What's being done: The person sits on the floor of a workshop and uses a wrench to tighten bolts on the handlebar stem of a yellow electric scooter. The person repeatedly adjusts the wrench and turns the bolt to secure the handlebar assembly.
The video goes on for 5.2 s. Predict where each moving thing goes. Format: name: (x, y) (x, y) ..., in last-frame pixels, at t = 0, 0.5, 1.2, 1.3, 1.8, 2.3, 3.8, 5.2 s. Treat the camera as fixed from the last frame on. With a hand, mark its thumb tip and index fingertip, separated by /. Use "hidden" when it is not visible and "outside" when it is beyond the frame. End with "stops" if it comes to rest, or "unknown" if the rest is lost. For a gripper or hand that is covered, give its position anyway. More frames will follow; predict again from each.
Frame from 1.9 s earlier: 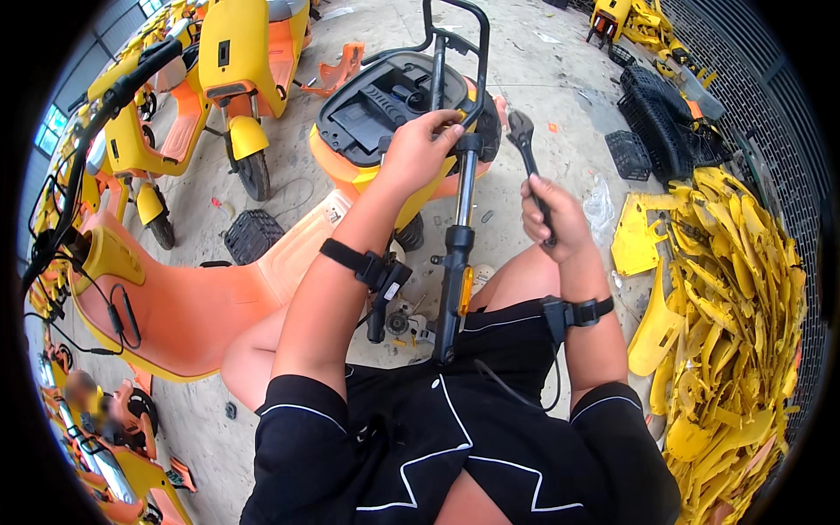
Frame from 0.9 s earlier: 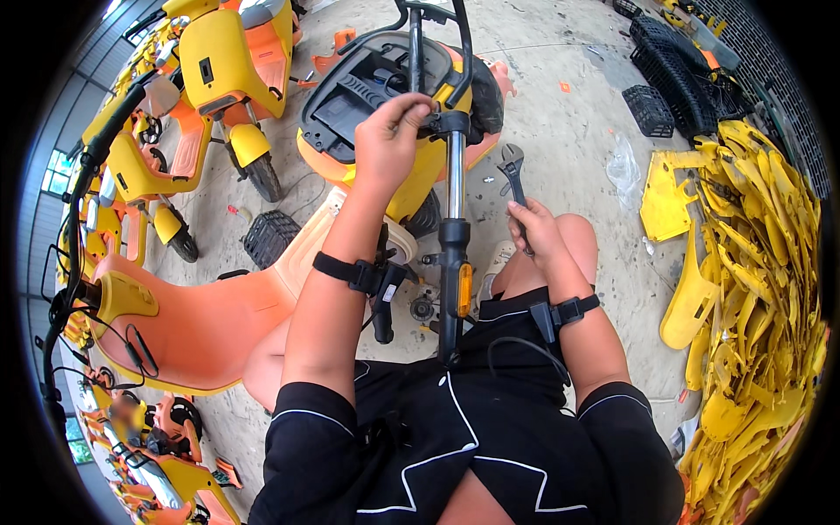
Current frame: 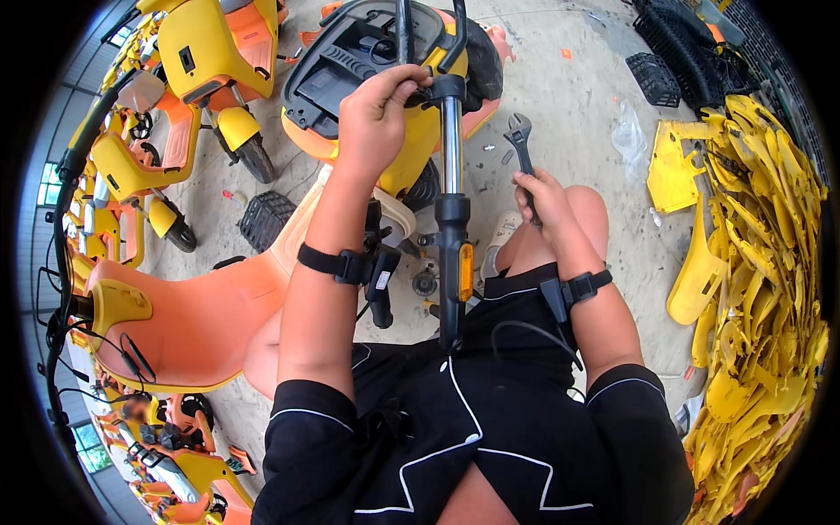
black adjustable wrench: (526, 165) (525, 164) (507, 90) (487, 83) (473, 77) (468, 73) (474, 103) (388, 136)
left hand: (408, 82)/(420, 72) (422, 84)/(422, 73) (421, 85)/(417, 70) (424, 88)/(421, 72) (432, 93)/(423, 77) (432, 93)/(423, 78) (426, 93)/(425, 81) (409, 104)/(409, 82)
right hand: (517, 173)/(517, 182) (518, 168)/(516, 181) (511, 86)/(508, 109) (488, 79)/(503, 108) (463, 80)/(508, 93) (454, 79)/(507, 86) (462, 104)/(484, 127) (378, 148)/(363, 160)

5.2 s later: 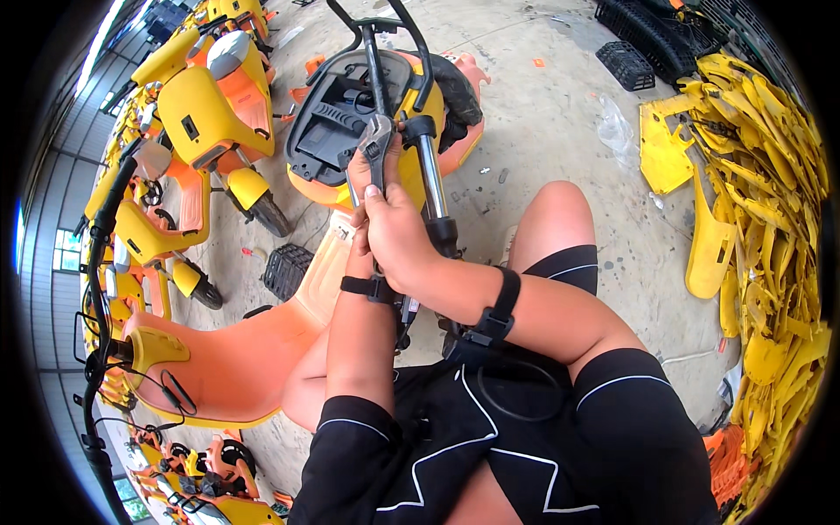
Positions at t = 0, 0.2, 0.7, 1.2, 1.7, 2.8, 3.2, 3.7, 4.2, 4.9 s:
black adjustable wrench: (377, 177) (377, 177) (373, 166) (454, 111) (440, 95) (444, 95) (443, 137) (445, 147) (412, 179) (381, 190)
left hand: (391, 146)/(387, 127) (394, 144)/(391, 126) (401, 137)/(400, 125) (408, 132)/(405, 122) (408, 133)/(404, 123) (409, 134)/(408, 123) (403, 137)/(404, 126) (426, 204)/(412, 181) (448, 230)/(427, 202) (389, 189)/(401, 168)
right hand: (370, 188)/(360, 201) (365, 199)/(360, 196) (371, 185)/(370, 185) (469, 102)/(479, 113) (450, 84)/(468, 89) (448, 113)/(461, 91) (458, 156)/(464, 142) (450, 151)/(442, 156) (410, 186)/(409, 192) (371, 195)/(375, 190)

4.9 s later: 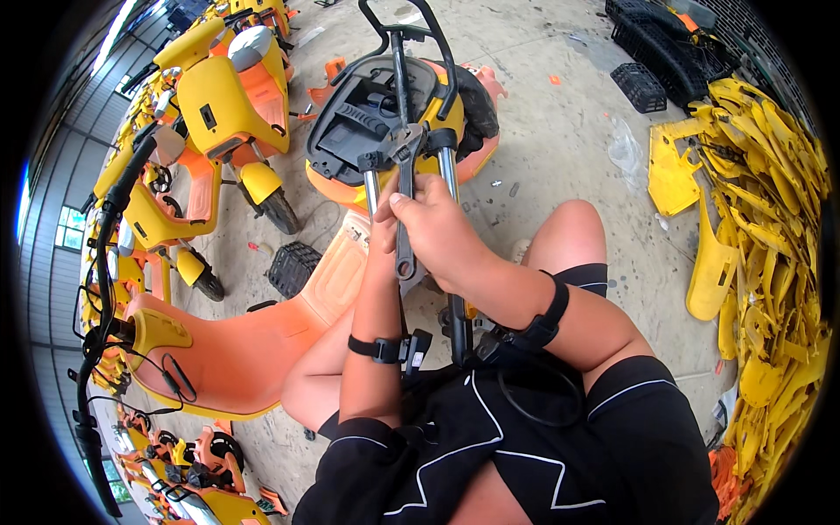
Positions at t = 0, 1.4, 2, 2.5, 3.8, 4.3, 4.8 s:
black adjustable wrench: (406, 190) (472, 122) (453, 96) (456, 106) (462, 128) (457, 132) (480, 156)
left hand: (410, 191)/(422, 172) (428, 144)/(422, 138) (432, 144)/(426, 138) (425, 142)/(420, 138) stops
right hand: (396, 194)/(399, 190) (482, 116)/(489, 119) (458, 81)/(465, 86) (465, 99)/(484, 100) (451, 129)/(481, 140) (436, 133)/(482, 139) (446, 149)/(468, 164)

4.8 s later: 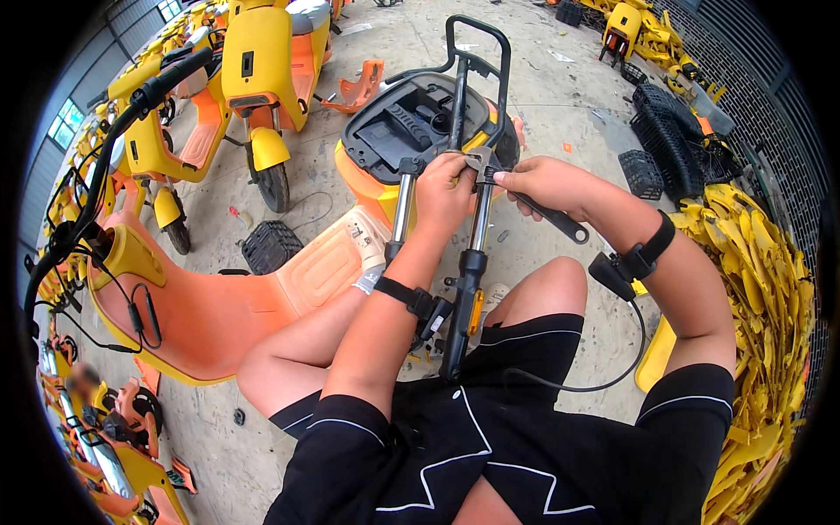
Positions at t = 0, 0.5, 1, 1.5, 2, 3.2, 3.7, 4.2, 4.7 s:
black adjustable wrench: (521, 196) (509, 206) (459, 214) (516, 207) (512, 157) (505, 145) (504, 164) (489, 211) (440, 210)
right hand: (496, 180)/(507, 199) (498, 188)/(492, 205) (456, 204)/(448, 210) (516, 203)/(503, 206) (526, 150)/(519, 156) (509, 160)/(505, 145) (505, 176)/(519, 166) (488, 212)/(478, 214) (433, 213)/(431, 205)

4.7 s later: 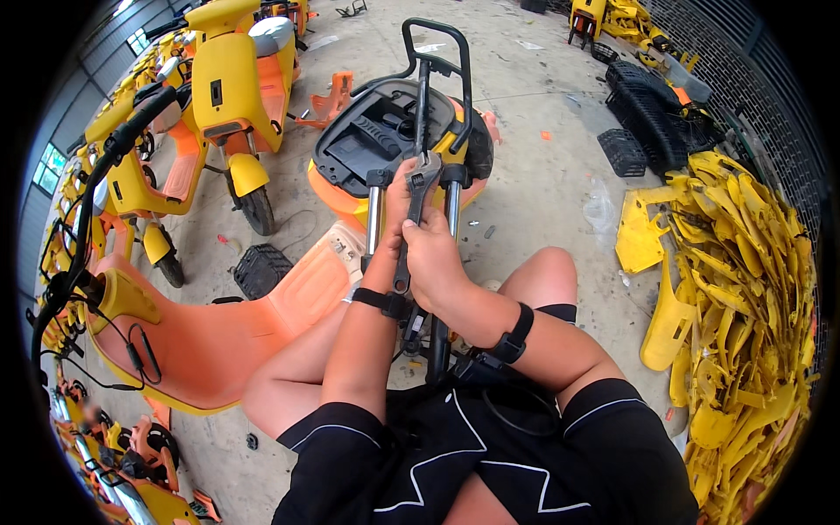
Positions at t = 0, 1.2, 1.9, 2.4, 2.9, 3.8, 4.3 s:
black adjustable wrench: (413, 217) (485, 156) (472, 142) (454, 145) (460, 154) (435, 215) (414, 214)
right hand: (407, 221)/(404, 213) (491, 148)/(498, 164) (472, 135)/(492, 138) (455, 145)/(470, 136) (464, 158)/(484, 152) (437, 233)/(428, 218) (403, 227)/(410, 217)

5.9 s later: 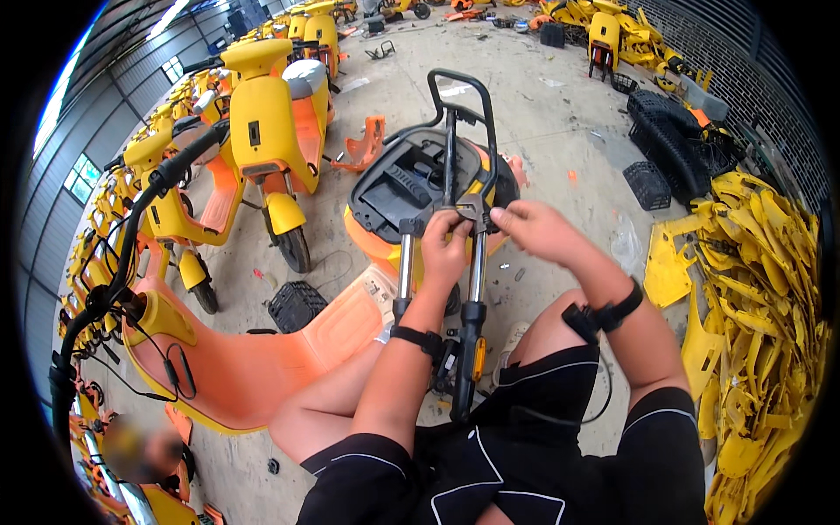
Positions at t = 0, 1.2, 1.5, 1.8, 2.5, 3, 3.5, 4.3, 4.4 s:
black adjustable wrench: (493, 220) (478, 201) (488, 211) (491, 222) (484, 261) (444, 264) (467, 245) (474, 255) (473, 254)
scooter front fork assembly: (478, 255) (480, 257) (478, 255) (480, 256) (479, 250) (468, 249) (486, 231) stops
left hand: (467, 225)/(463, 220) (470, 226)/(471, 219) (468, 225)/(469, 217) (464, 227)/(467, 218) (464, 231)/(467, 219) (452, 234)/(457, 226) (467, 219)/(470, 210) (481, 219)/(475, 210) (479, 220)/(474, 210)
right hand: (493, 215)/(504, 233) (475, 201)/(497, 199) (490, 210)/(503, 208) (492, 220)/(508, 222) (484, 264)/(475, 258) (441, 273)/(441, 265) (464, 254)/(460, 244) (468, 264)/(468, 242) (466, 264)/(465, 248)

